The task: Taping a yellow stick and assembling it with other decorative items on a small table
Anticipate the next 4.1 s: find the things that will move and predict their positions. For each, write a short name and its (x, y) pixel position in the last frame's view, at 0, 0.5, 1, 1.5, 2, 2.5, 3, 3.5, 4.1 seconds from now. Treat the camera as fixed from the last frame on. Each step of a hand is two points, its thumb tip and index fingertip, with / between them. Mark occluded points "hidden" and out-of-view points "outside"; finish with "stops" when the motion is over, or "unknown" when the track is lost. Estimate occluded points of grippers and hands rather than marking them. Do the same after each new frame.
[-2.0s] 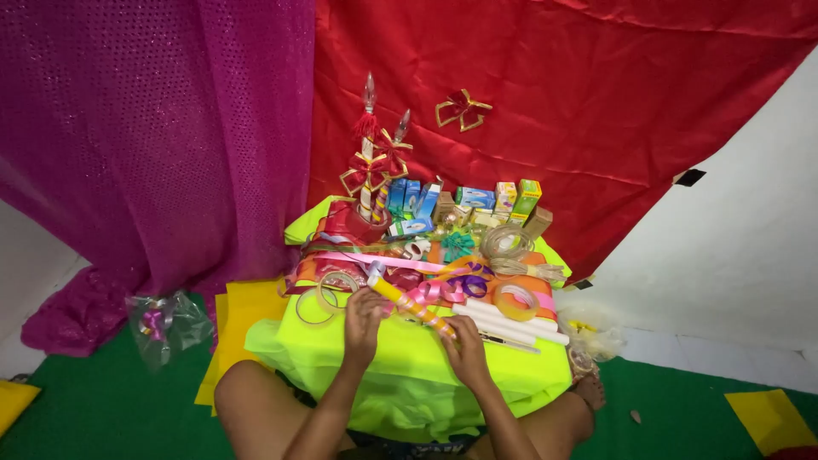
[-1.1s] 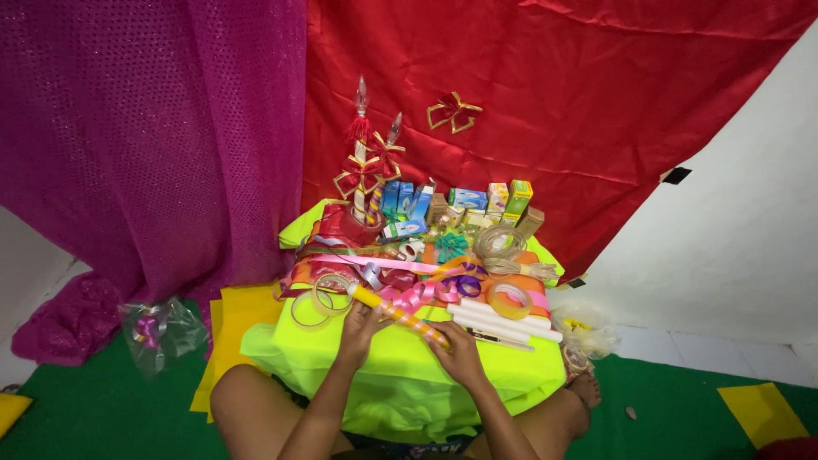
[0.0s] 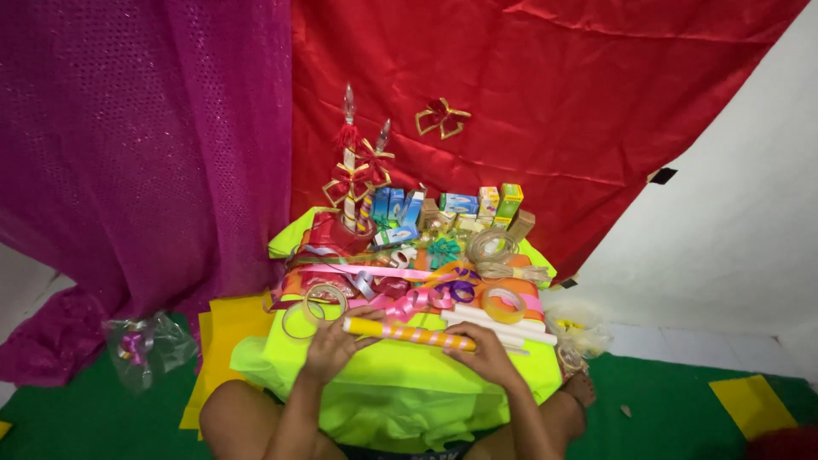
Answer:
yellow stick with pink spiral stripes: (409, 335) (417, 365) (359, 301) (364, 313) (373, 321) (392, 345) stops
candle light bulb with green socket: (429, 336) (429, 336) (429, 336) (429, 338) (458, 319) (478, 291) (481, 275) (457, 278) (456, 277)
left hand: (324, 318)/(372, 309) (416, 381)/(414, 376) (363, 298)/(374, 296) (369, 314)/(379, 306) (369, 311)/(390, 322) (394, 338)/(413, 343) stops
right hand: (445, 349)/(444, 333) (447, 367)/(441, 346) (424, 344)/(425, 321) (423, 343)/(421, 331) (456, 328)/(464, 308) (476, 294)/(483, 286) (481, 276)/(490, 270) (442, 293)/(446, 282) (445, 291)/(438, 289)

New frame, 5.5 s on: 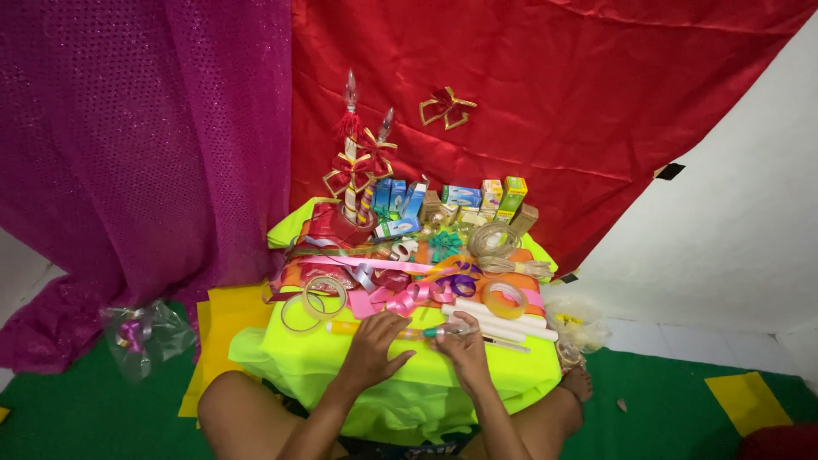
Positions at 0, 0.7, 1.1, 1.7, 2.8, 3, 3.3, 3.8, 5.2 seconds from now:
candle light bulb with green socket: (447, 331) (437, 337) (435, 338) (461, 334) (462, 342) stops
left hand: (416, 352)/(409, 322) (416, 343)/(414, 331) (420, 344)/(420, 332) (388, 330)/(388, 314) (393, 321)/(389, 308) (393, 319)/(388, 306) (393, 321)/(391, 308) (392, 322)/(389, 311) (392, 325)/(388, 314)
right hand: (439, 337)/(452, 315) (435, 343)/(448, 321) (432, 347)/(429, 334) (457, 340)/(458, 322) (422, 260)/(416, 250) (412, 249)/(419, 253) (416, 242)/(417, 238) (424, 269)/(417, 262) (426, 289)/(429, 292)

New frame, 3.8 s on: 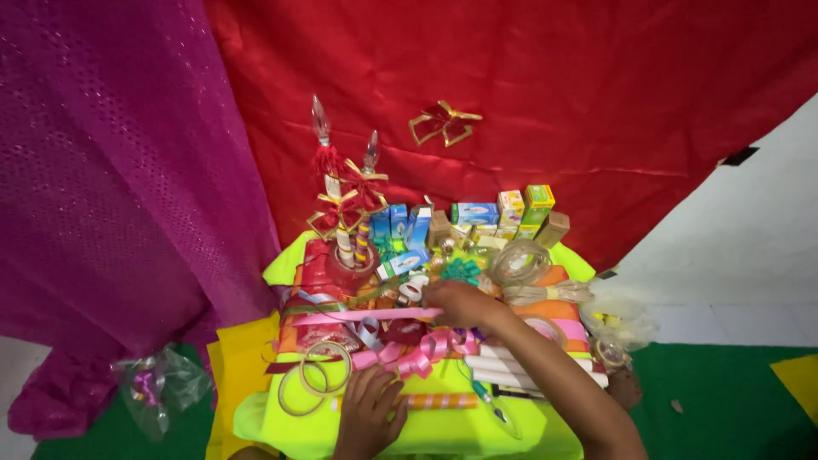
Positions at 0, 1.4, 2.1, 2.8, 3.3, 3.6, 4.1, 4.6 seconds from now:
yellow stick with pink spiral stripes: (406, 402) (406, 402) (405, 398) (409, 413) (420, 416) (422, 424) (439, 435) (443, 439)
candle light bulb with green socket: (492, 405) (492, 405) (487, 404) (547, 380) (584, 362) (555, 365) (509, 379) (500, 372)
left hand: (405, 397)/(401, 384) (406, 398)/(400, 384) (426, 409)/(427, 398) (431, 419)/(426, 401) (429, 429)/(426, 406) (428, 440)/(429, 416) (439, 451)/(443, 431) (444, 454)/(447, 436)
right hand: (438, 321)/(429, 312) (442, 356)/(446, 356) (479, 414)/(489, 394) (542, 400)/(540, 376) (601, 386)/(613, 350) (560, 388)/(581, 344) (510, 400)/(531, 350) (495, 390)/(512, 346)

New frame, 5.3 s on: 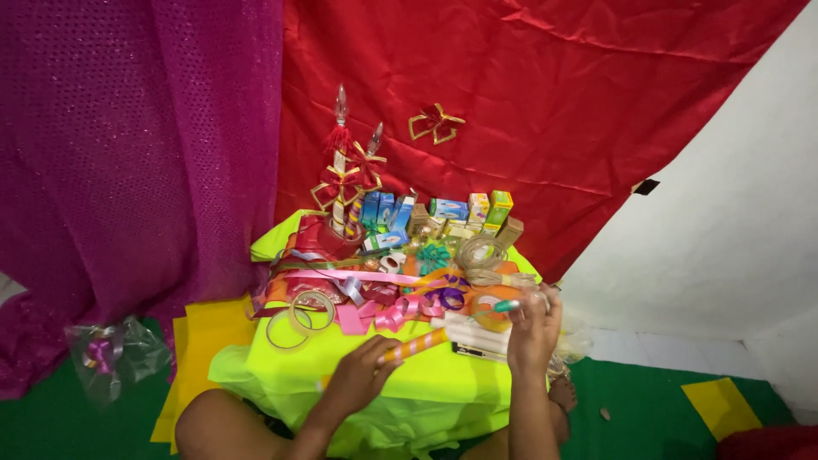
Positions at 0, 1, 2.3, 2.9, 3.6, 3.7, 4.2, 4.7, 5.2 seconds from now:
candle light bulb with green socket: (521, 304) (445, 349) stops
left hand: (398, 360)/(401, 347) (395, 362)/(395, 348) (449, 250)/(454, 245) (463, 242)/(467, 232) (473, 260)/(476, 248) (475, 261)/(477, 252) (469, 267)/(470, 249) (425, 249)/(430, 238) (350, 260)/(355, 250)
right hand: (534, 295)/(542, 288) (446, 343)/(448, 331) (471, 239)/(470, 224) (477, 233)/(476, 221) (483, 228)/(483, 216) (485, 228)/(484, 217) (486, 239)/(488, 231) (503, 311)/(496, 297) (504, 328)/(496, 317)

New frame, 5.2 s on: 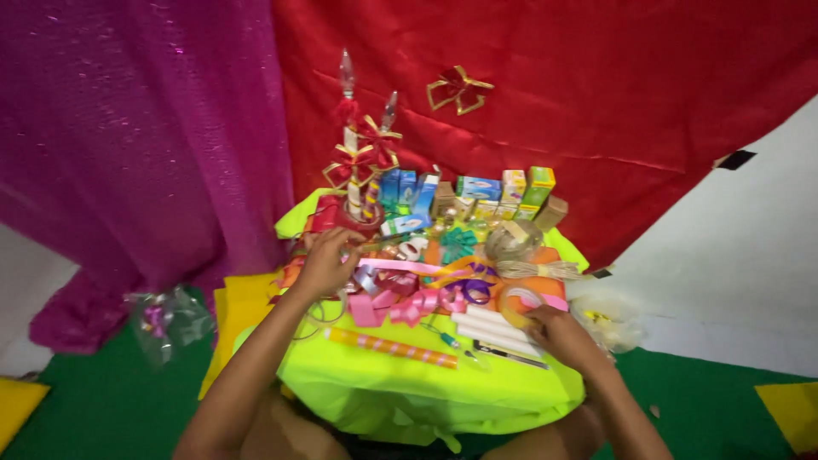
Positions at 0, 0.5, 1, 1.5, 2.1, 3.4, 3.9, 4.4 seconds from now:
pale yellow masking tape roll: (325, 307) (325, 307) (325, 302) (397, 320) (461, 374) (465, 386) (483, 361) (495, 364)
left hand: (358, 253)/(364, 242) (308, 244)/(307, 233) (327, 325)/(322, 300) (372, 342)/(384, 318) (451, 387)/(456, 361) (449, 397)/(454, 380) (455, 383)/(457, 373) (469, 397)/(470, 383)
right hand: (531, 331)/(524, 316) (505, 326)/(498, 309) (476, 320)/(470, 309) (419, 356)/(428, 306) (466, 389)/(466, 365) (467, 405)/(466, 370) (462, 392)/(475, 383) (468, 396)/(480, 390)

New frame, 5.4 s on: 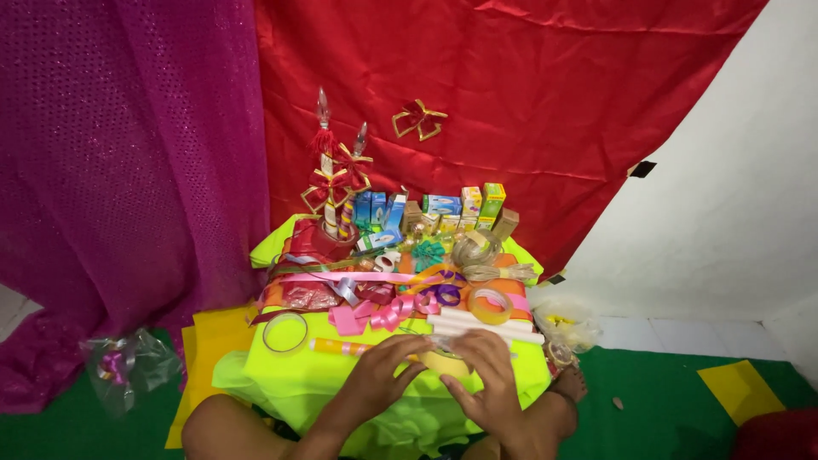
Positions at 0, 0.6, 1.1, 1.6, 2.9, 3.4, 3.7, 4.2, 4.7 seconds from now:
pale yellow masking tape roll: (446, 360) (447, 344) (448, 346) (444, 349) (446, 353) stops
left hand: (424, 366)/(431, 344) (422, 350)/(423, 346) (401, 338)/(401, 336) (421, 357)/(419, 351) (418, 350)/(415, 346) (422, 355)/(421, 351) (421, 352)/(423, 349) (424, 350)/(430, 348) (425, 344)/(428, 350)
right hand: (441, 376)/(449, 348) (435, 364)/(445, 353) (436, 366)/(445, 356) (433, 370)/(443, 359) (433, 374)/(441, 364) (432, 375)/(441, 363) (431, 376)/(440, 363) (434, 375)/(443, 363) (440, 379)/(449, 365)

